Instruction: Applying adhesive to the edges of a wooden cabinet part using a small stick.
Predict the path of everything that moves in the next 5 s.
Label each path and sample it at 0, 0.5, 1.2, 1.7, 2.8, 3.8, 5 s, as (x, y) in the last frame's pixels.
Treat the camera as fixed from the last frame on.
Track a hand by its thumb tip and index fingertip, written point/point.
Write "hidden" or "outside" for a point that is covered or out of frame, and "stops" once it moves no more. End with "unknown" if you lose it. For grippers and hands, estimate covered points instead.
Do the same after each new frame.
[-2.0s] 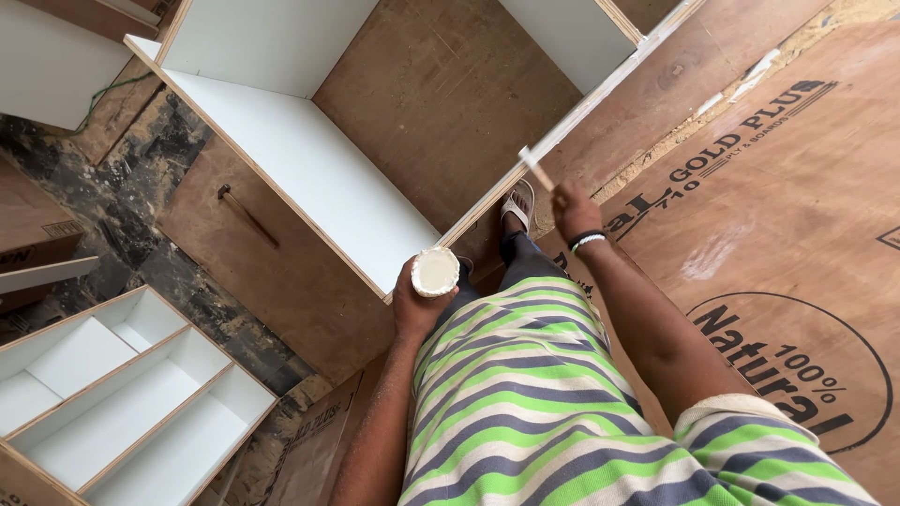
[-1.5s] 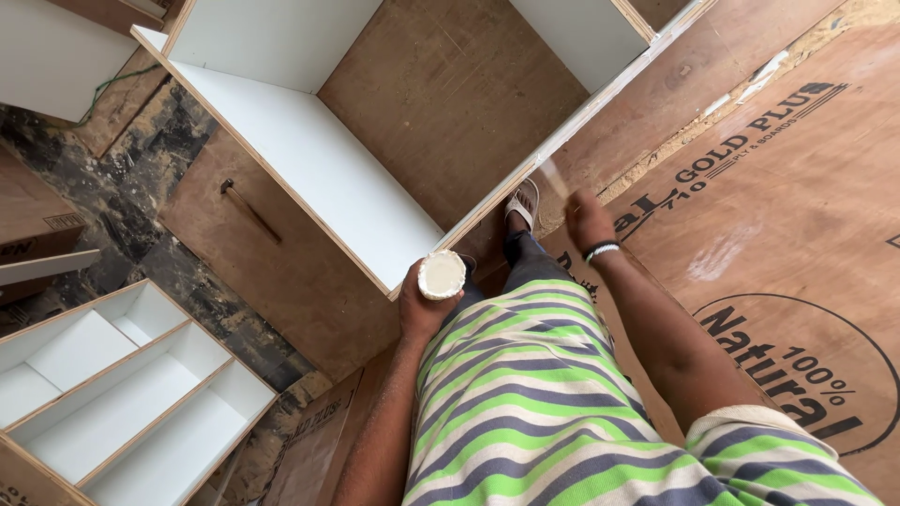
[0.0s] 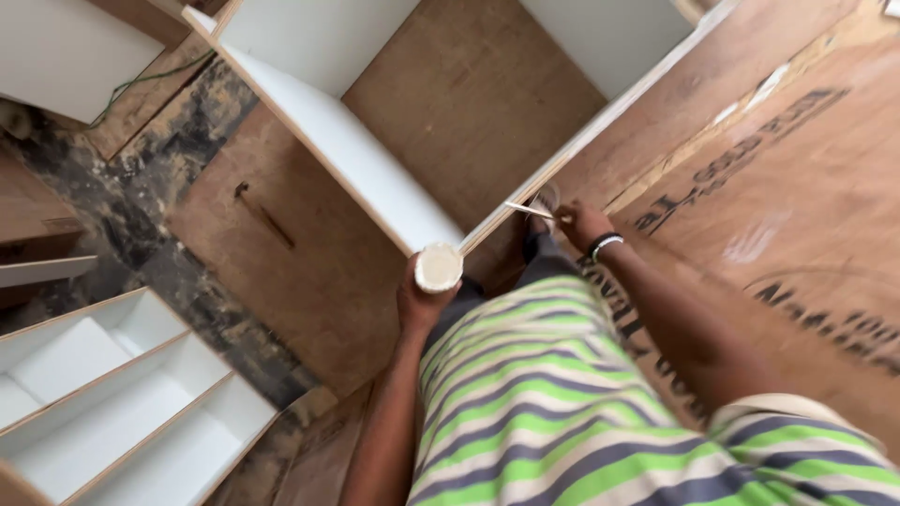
small white glue cup: (437, 268) (407, 271) (393, 284) (413, 246) (451, 263) (436, 271) (336, 291)
small wooden glue stick: (532, 211) (439, 259) (414, 273) (464, 244) (582, 164) (541, 206) (490, 248)
left hand: (460, 277)/(428, 246) (406, 282)/(388, 255) (391, 294)/(370, 263) (432, 266)/(402, 232) (471, 284)/(443, 248) (456, 290)/(427, 257) (352, 314)/(330, 276)
right hand: (559, 221)/(556, 212) (455, 265)/(448, 253) (417, 283)/(415, 277) (498, 250)/(496, 243) (598, 185)/(588, 189) (560, 221)/(559, 223) (500, 267)/(507, 261)

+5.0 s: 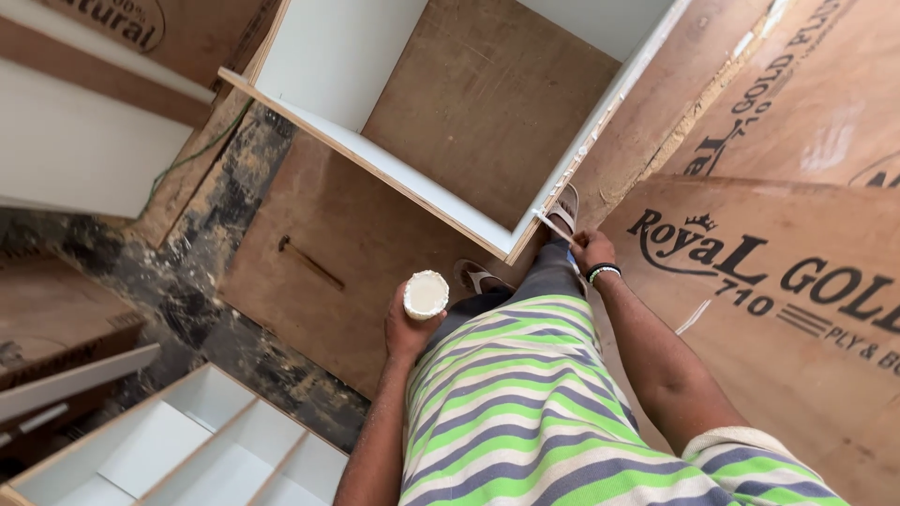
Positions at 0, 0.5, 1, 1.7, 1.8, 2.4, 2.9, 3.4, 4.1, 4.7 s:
small white glue cup: (425, 295) (438, 264) (469, 270) (486, 239) (489, 240) (497, 234) (497, 257) (499, 258) (499, 258) (491, 268)
small wooden glue stick: (555, 229) (618, 141) (600, 153) (613, 122) (615, 141) (590, 165) (618, 125) (599, 148) (589, 165) (618, 143)
left hand: (446, 315)/(416, 282) (456, 285)/(418, 259) (494, 285)/(456, 269) (515, 250)/(477, 230) (517, 251)/(478, 231) (525, 245)/(487, 222) (526, 267)/(485, 245) (527, 270)/(486, 246) (526, 272)/(483, 246) (518, 282)/(477, 256)
right hand: (571, 245)/(576, 238) (627, 164)/(628, 156) (607, 170)/(614, 168) (626, 149)/(628, 144) (633, 154)/(635, 152) (614, 180)/(614, 173) (636, 148)/(634, 142) (611, 173)/(613, 167) (607, 183)/(607, 176) (630, 166)/(633, 167)

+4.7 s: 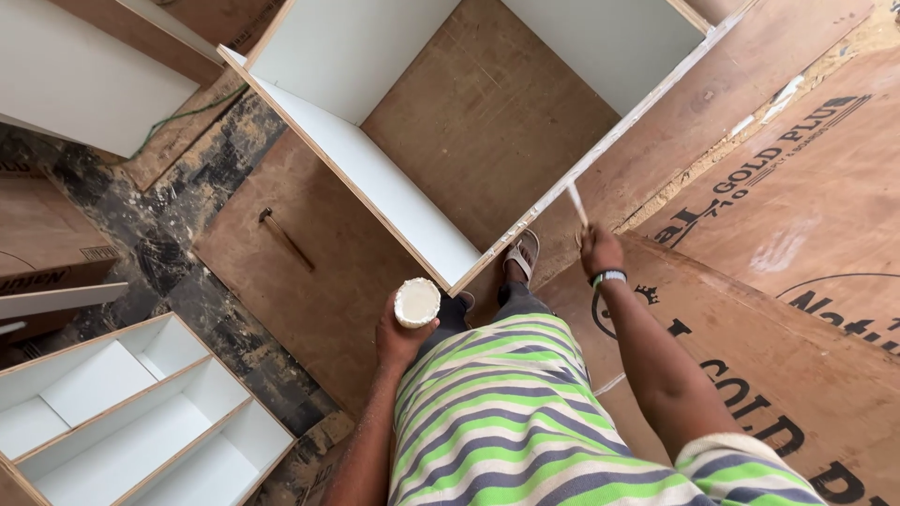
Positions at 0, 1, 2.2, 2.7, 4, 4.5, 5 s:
small white glue cup: (416, 302) (404, 324) (310, 334) (329, 337) (365, 361) (375, 357) (374, 355)
small wooden glue stick: (578, 204) (551, 219) (513, 251) (520, 264) (529, 231) (543, 224) (482, 281)
left hand: (438, 322)/(407, 288) (427, 341)/(397, 310) (327, 356)/(307, 317) (348, 357)/(326, 323) (384, 379)/(358, 345) (394, 377)/(370, 341) (393, 374)/(369, 338)
right hand: (584, 229)/(588, 229) (557, 243)/(559, 242) (514, 279)/(517, 278) (522, 291)/(527, 290) (533, 259)/(526, 253) (548, 253)/(549, 238) (495, 302)/(494, 287)

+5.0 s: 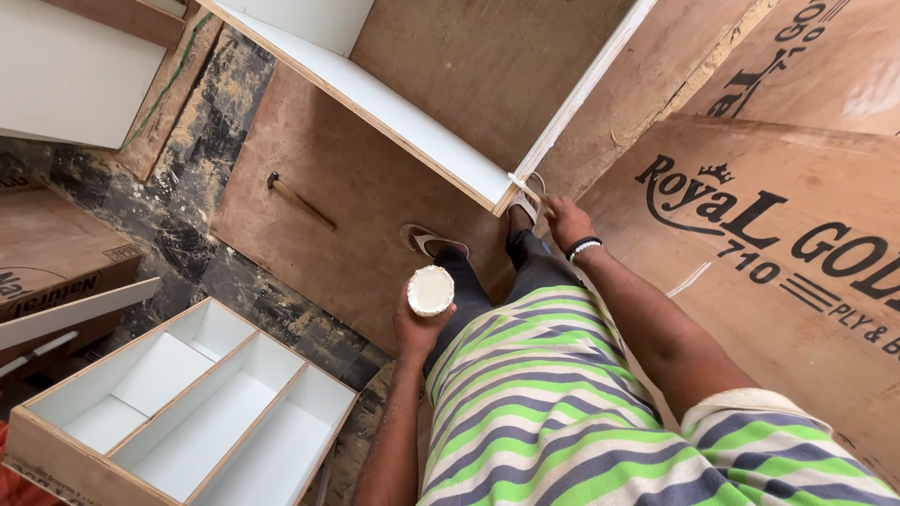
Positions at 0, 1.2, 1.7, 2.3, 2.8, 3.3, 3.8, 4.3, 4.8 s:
small white glue cup: (430, 291) (397, 270) (366, 279) (359, 267) (411, 262) (413, 285) (405, 286) (414, 282) (414, 283)
small wooden glue stick: (529, 193) (418, 264) (381, 281) (390, 287) (464, 258) (542, 193) (533, 205) (517, 228) (513, 237)
left hand: (456, 307)/(420, 275) (407, 283)/(374, 245) (361, 288)/(346, 250) (367, 283)/(338, 244) (417, 276)/(393, 241) (420, 304)/(399, 264) (414, 307)/(390, 267) (422, 301)/(401, 260) (422, 303)/(399, 262)
right hand: (548, 213)/(543, 198) (447, 264)/(437, 256) (385, 290)/(384, 282) (424, 310)/(426, 298) (496, 280)/(490, 271) (557, 215)/(550, 214) (550, 225)/(549, 222) (538, 245)/(539, 242) (527, 253)/(531, 244)

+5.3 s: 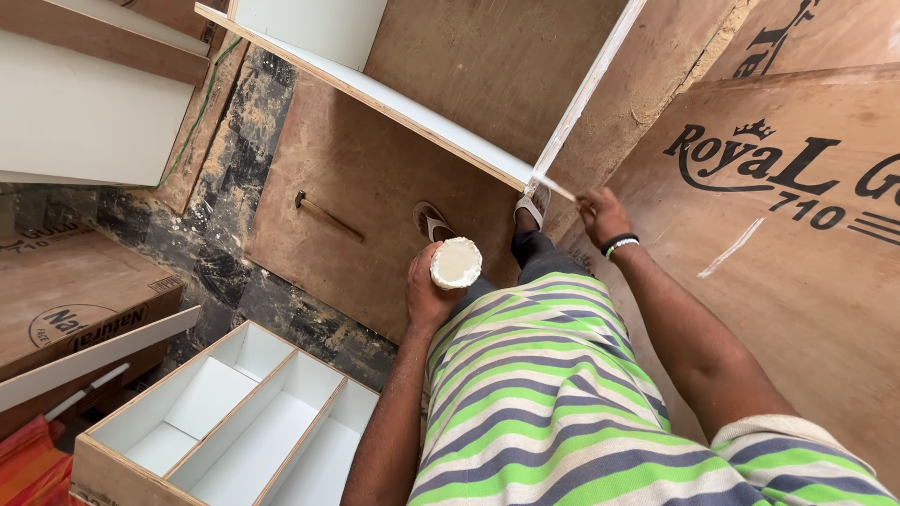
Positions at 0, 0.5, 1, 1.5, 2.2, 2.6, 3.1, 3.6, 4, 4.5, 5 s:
small white glue cup: (456, 263) (451, 259) (451, 274) (446, 273) (438, 276) (400, 267) (304, 256) (282, 221) (276, 160) (300, 112) (271, 92)
small wooden glue stick: (557, 188) (556, 198) (553, 186) (558, 198) (544, 207) (526, 223) (508, 211) (522, 210) (504, 203) (487, 206) (484, 201)
left hand: (467, 285)/(441, 244) (474, 274)/(440, 232) (467, 289)/(440, 248) (463, 288)/(434, 248) (456, 291)/(428, 252) (415, 282)/(396, 241) (322, 275)/(308, 234) (304, 245)/(288, 206) (300, 189)/(287, 149) (309, 148)/(314, 99) (278, 125)/(285, 72)
right hand: (582, 204)/(581, 201) (581, 214)/(579, 212) (574, 205)/(576, 203) (575, 216)/(579, 215) (557, 228)/(562, 224) (539, 246)/(541, 241) (504, 231)/(497, 227) (505, 229)/(508, 226) (494, 221)/(501, 219) (470, 222)/(481, 221) (470, 214)/(483, 212)

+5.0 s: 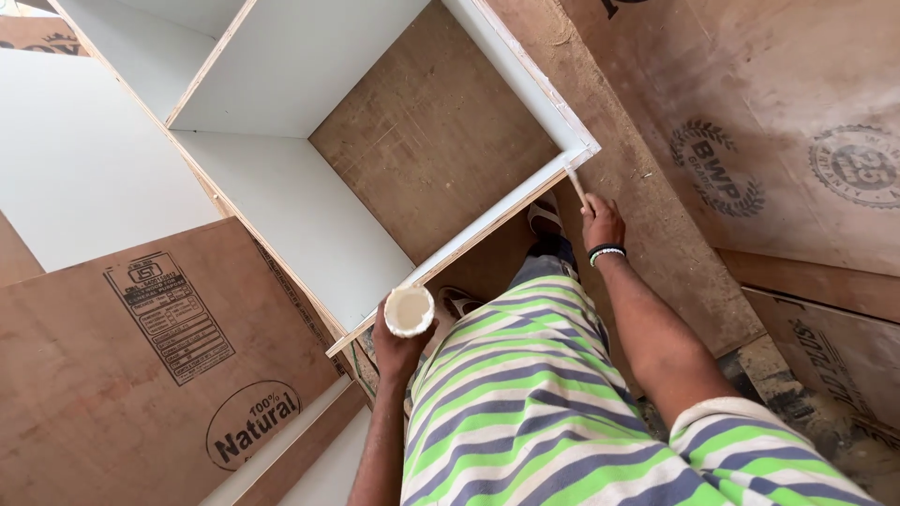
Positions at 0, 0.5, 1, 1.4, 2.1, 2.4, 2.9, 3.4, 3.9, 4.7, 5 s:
small white glue cup: (409, 311) (421, 296) (414, 299) (411, 297) (409, 304) (414, 302) (407, 308) (386, 292) (398, 326) (360, 333) (351, 338)
small wooden glue stick: (578, 188) (580, 192) (569, 199) (579, 192) (548, 217) (562, 195) (544, 222) (409, 285) (408, 315) (397, 340) (397, 338)
left hand: (436, 321)/(400, 292) (450, 308)/(416, 279) (444, 310)/(410, 281) (438, 308)/(405, 281) (435, 312)/(404, 288) (441, 310)/(411, 286) (431, 314)/(400, 290) (394, 309)/(370, 275) (402, 342)/(376, 304) (357, 344)/(337, 317) (361, 357)/(336, 320)
right hand: (584, 207)/(589, 194) (588, 213)/(593, 200) (576, 220)/(580, 206) (581, 218)/(584, 204) (565, 236)/(565, 222) (568, 215)/(570, 213) (561, 237)/(560, 233) (438, 280)/(430, 272) (417, 318)/(418, 315) (414, 356)/(421, 345) (427, 367)/(431, 355)

